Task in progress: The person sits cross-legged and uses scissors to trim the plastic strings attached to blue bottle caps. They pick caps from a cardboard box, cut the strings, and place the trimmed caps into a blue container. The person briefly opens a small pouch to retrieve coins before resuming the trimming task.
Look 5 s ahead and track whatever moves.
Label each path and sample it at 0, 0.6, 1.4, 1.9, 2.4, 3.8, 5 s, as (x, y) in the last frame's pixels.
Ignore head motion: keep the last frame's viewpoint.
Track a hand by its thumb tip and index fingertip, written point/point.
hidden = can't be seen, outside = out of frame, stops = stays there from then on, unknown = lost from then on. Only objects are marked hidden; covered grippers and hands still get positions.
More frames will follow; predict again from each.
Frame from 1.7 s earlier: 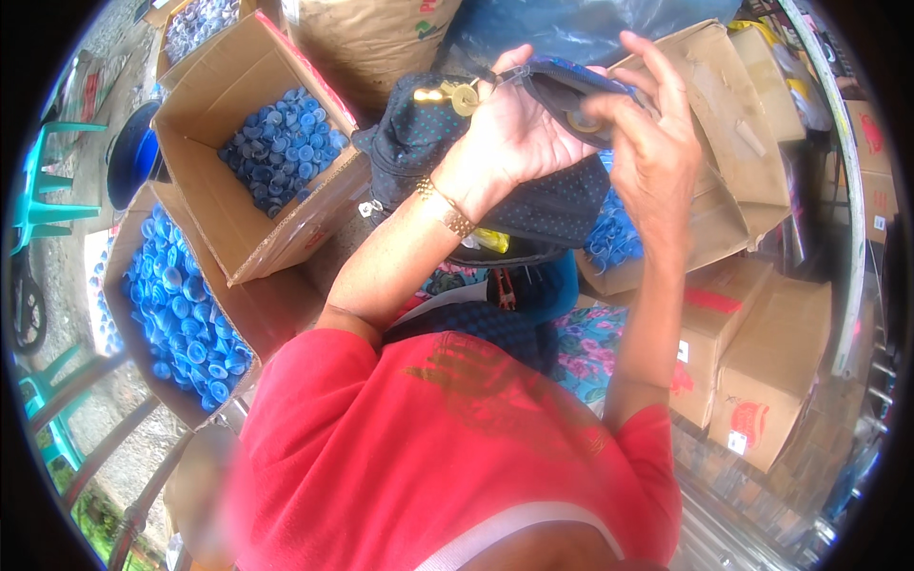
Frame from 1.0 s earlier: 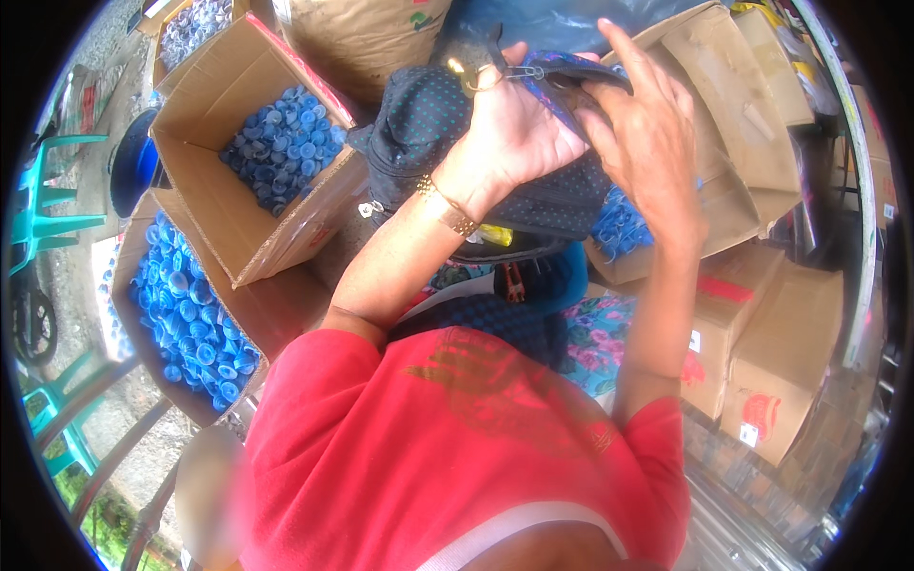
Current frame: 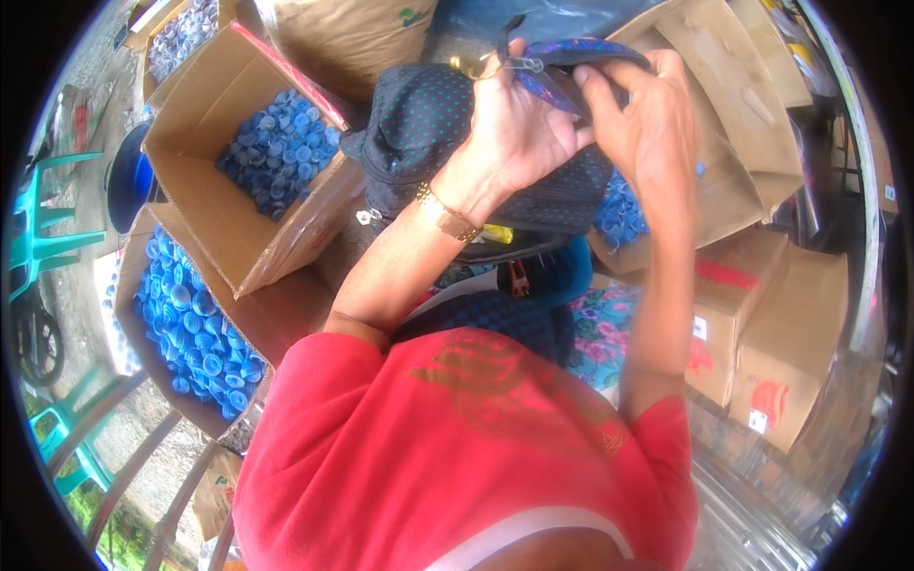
blue patterned coin pouch: (577, 71) (568, 72) (566, 75) (553, 73) (552, 69) (546, 64) (565, 61)
handful of coins: hidden (557, 84) (556, 88) (540, 86) hidden (536, 117) (538, 135)
left hand: (503, 35)/(594, 38) (501, 37)/(573, 32) (499, 40)/(577, 32) (498, 35)/(561, 23) (493, 42)/(553, 36) (504, 40)/(552, 20) (513, 32)/(574, 19)
right hand: (590, 74)/(596, 54) (579, 88)/(586, 67) (583, 97)/(587, 68) (576, 90)/(581, 75) (549, 112)/(557, 97) (559, 104)/(555, 101) (573, 91)/(585, 97)

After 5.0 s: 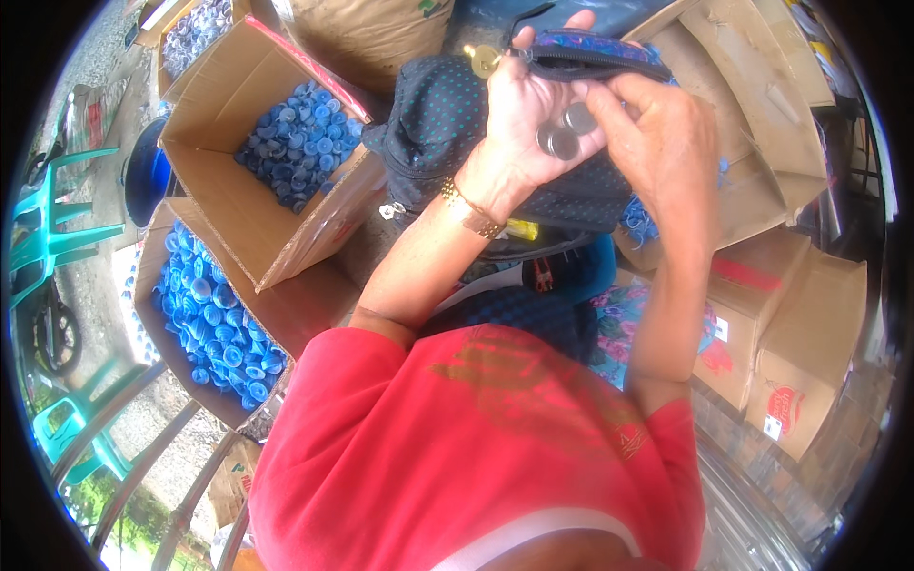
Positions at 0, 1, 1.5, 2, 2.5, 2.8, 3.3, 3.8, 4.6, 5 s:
blue patterned coin pouch: (593, 57) (590, 65) (581, 61) (583, 55) (585, 63) (582, 65) (587, 71) (587, 66) (582, 65) (593, 77)
left hand: (538, 26)/(600, 13) (537, 16)/(604, 27) (539, 23)/(598, 24) (522, 35)/(599, 45) (529, 33)/(620, 35) (522, 39)/(596, 39) (525, 42)/(585, 35) (521, 41)/(583, 34) (528, 34)/(600, 23) (526, 24)/(595, 32)
right hand: (602, 88)/(613, 94) (627, 61)/(642, 52) (582, 86)/(575, 54) (564, 69)/(555, 47) (615, 83)/(615, 77) (623, 91)/(618, 75) (626, 86)/(629, 72) (581, 121)/(589, 96) (593, 166)/(591, 128) (627, 121)/(615, 99)

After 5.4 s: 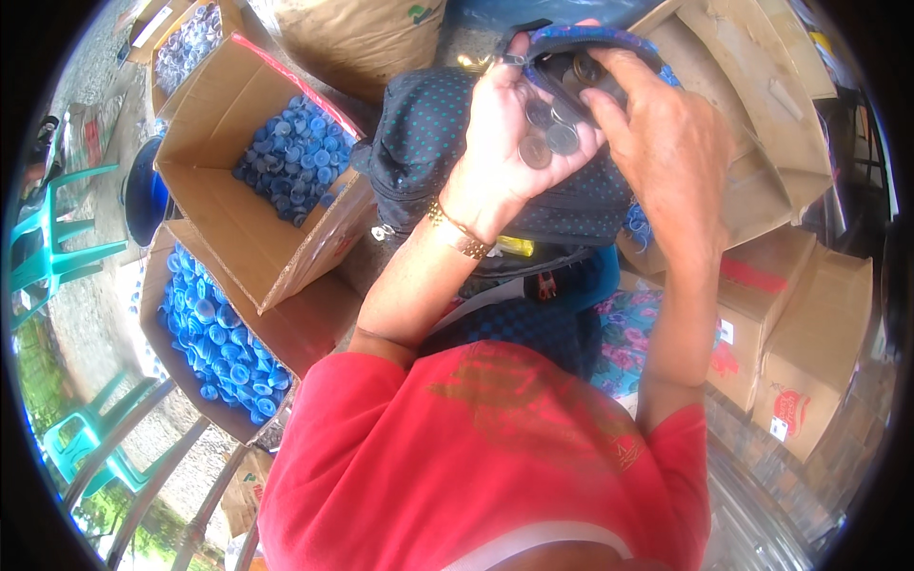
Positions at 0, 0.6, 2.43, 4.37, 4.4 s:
handful of coins: (547, 136) (552, 136) (557, 137) (567, 142) (568, 142)
left hand: (521, 37)/(584, 34) (527, 34)/(580, 28) (529, 52)/(596, 50) (528, 61)/(616, 69) (527, 62)/(615, 70)
right hand: (594, 90)/(595, 66) (578, 85)/(555, 60) (598, 77)/(596, 67) (646, 68)/(628, 82) (642, 67)/(625, 83)

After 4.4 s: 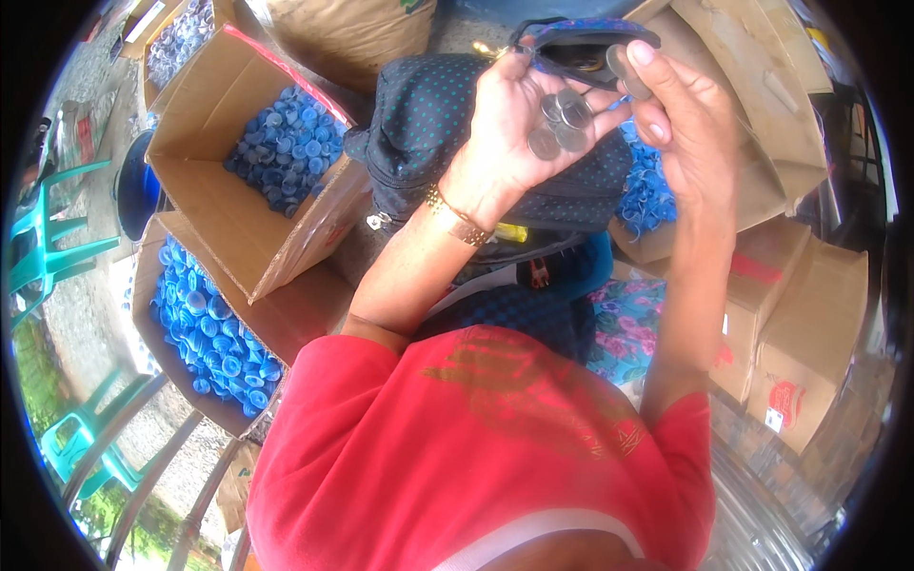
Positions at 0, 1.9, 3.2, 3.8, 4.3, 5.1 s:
blue patterned coin pouch: (588, 50) (583, 41) (514, 26) (490, 33) (492, 34) (657, 32)
handful of coins: (561, 123) (557, 89) (337, 101) (245, 118) (176, 136) hidden
left hand: (521, 44)/(609, 52) (534, 41)/(591, 44) (317, 65)/(316, 61) (225, 104)/(222, 99) (144, 120)/(150, 109) outside/(549, 14)
right hand: (636, 48)/(619, 64) (596, 98)/(584, 58) (545, 13)/outside (525, 20)/(521, 2) (523, 20)/(522, 6) (703, 39)/(705, 24)

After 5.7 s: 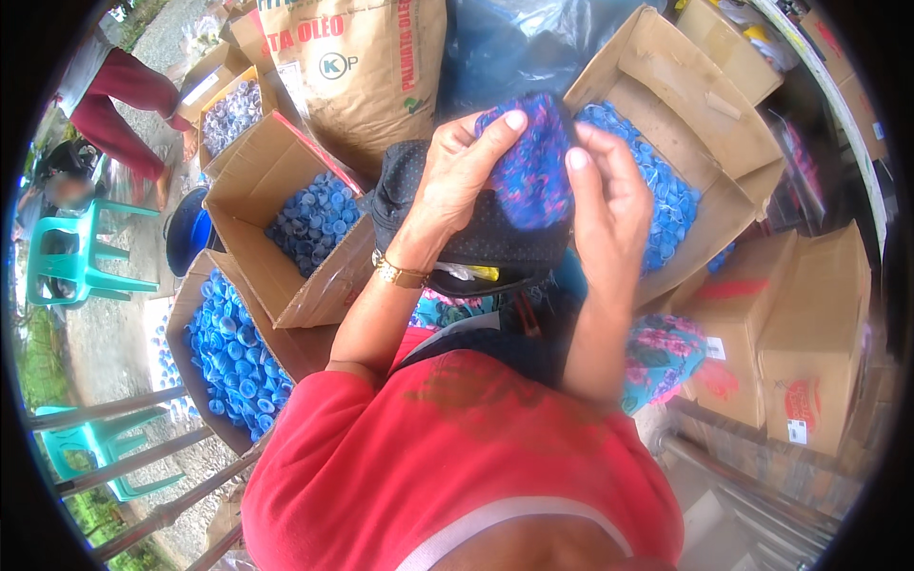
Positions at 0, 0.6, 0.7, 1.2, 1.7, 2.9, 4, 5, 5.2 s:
blue patterned coin pouch: (531, 161) (526, 226) (529, 225) (538, 183) (481, 122) (584, 182) (579, 184) stops
left hand: (516, 116)/(528, 126) (545, 160)/(553, 187) (547, 159)/(555, 186) (522, 114)/(535, 137) (418, 81)/(466, 99) (224, 187)/(224, 179) (236, 191)/(235, 182) stops
right hand: (578, 149)/(569, 133) (583, 190)/(571, 177) (590, 189)/(587, 180) (603, 196)/(605, 189) (519, 174)/(526, 171) (636, 158)/(633, 165) (627, 155)/(626, 164) stops

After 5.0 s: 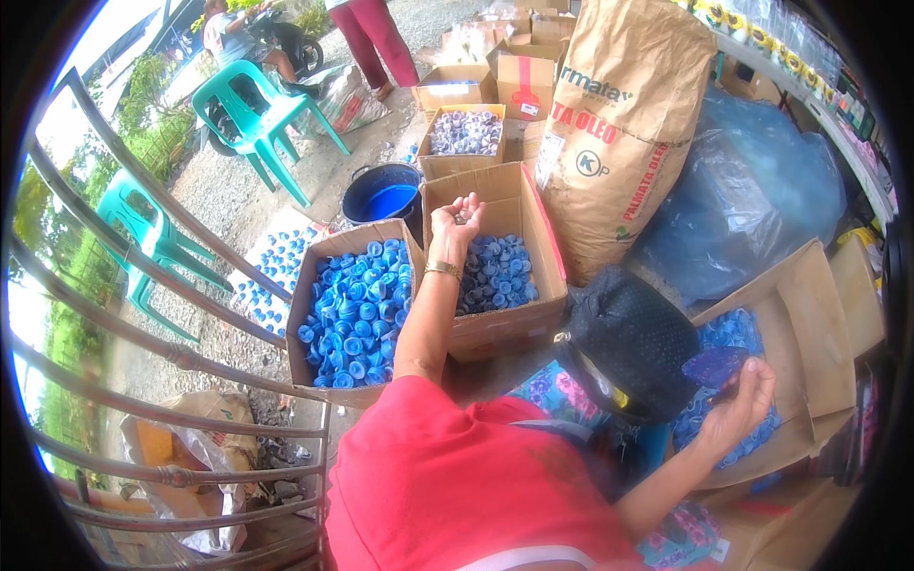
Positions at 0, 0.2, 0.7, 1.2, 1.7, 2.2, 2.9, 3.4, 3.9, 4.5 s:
blue patterned coin pouch: (715, 367) (715, 367) (713, 367) (714, 368) (717, 371) (713, 374) (813, 455) hidden hidden hidden
handful of coins: (461, 217) (461, 217) (464, 219) (465, 222) (475, 226) hidden hidden hidden (671, 317) (612, 319)
left hand: (456, 204)/(458, 197) (456, 203)/(457, 196) (460, 206)/(461, 199) (462, 209)/(464, 202) (471, 211)/(473, 205) (500, 224)/(501, 216) (572, 204)/(574, 202) (608, 217)/(610, 207) (680, 303)/(698, 291) (598, 268)/(646, 293)
right hand: (754, 359)/(751, 365) (754, 360)/(749, 366) (752, 362)/(750, 366) (753, 361)/(749, 366) (754, 364)/(751, 368) (747, 368)/(748, 370) (842, 467)/(842, 469) unknown

